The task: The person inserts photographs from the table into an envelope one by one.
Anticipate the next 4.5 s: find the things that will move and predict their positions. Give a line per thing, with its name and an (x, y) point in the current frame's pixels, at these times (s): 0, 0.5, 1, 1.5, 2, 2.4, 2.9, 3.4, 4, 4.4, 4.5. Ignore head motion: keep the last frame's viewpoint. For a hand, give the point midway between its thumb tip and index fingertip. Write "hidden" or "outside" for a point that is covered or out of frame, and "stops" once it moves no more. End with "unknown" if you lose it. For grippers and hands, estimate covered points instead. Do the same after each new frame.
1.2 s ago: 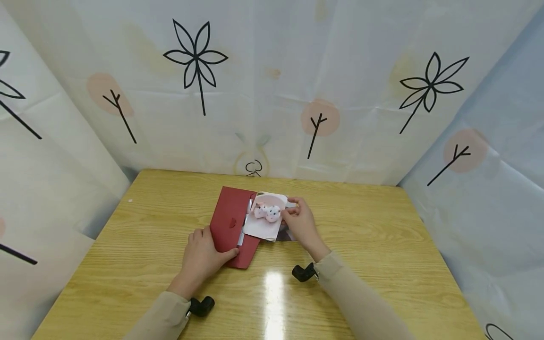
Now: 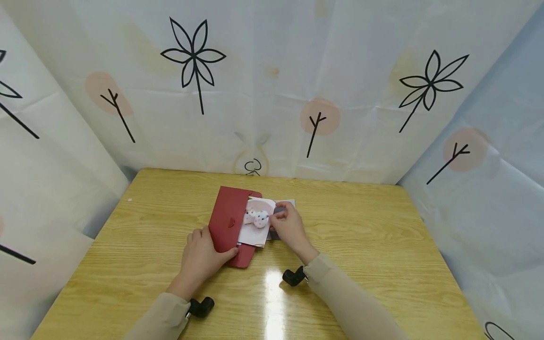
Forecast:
grey and white patterned photo: (283, 210) (283, 210) (283, 210) (283, 210) (283, 210) (283, 210) (280, 220) stops
right hand: (271, 212) (258, 214) (252, 214) (251, 213) (268, 204) (281, 203) (289, 205) (289, 211) (289, 214) stops

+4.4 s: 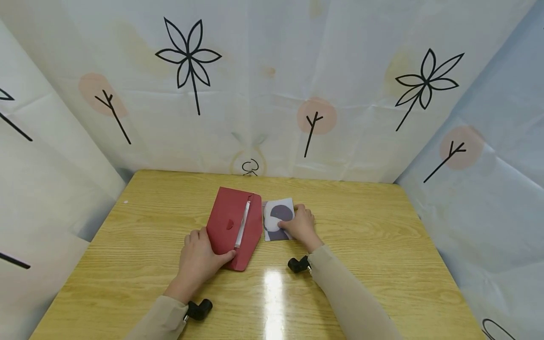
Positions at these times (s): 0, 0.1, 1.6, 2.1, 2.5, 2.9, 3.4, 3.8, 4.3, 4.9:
grey and white patterned photo: (279, 219) (279, 219) (290, 209) (283, 205) (272, 207) (267, 210) (263, 216) (261, 216) (257, 219) (253, 222)
right hand: (286, 216) (285, 217) (305, 203) (300, 200) (290, 204) (284, 206) (279, 211) (277, 212) (271, 215) (262, 216)

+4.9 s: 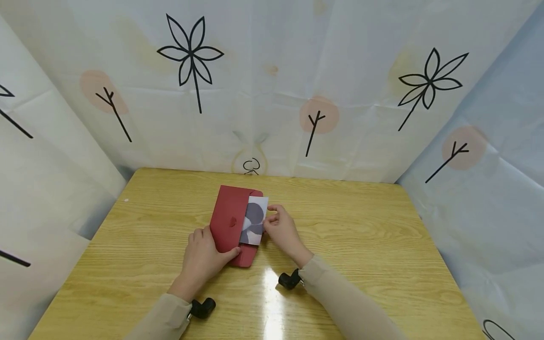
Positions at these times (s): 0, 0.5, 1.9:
grey and white patterned photo: (254, 221) (253, 222) (240, 223)
right hand: (263, 216) (258, 215) (284, 208)

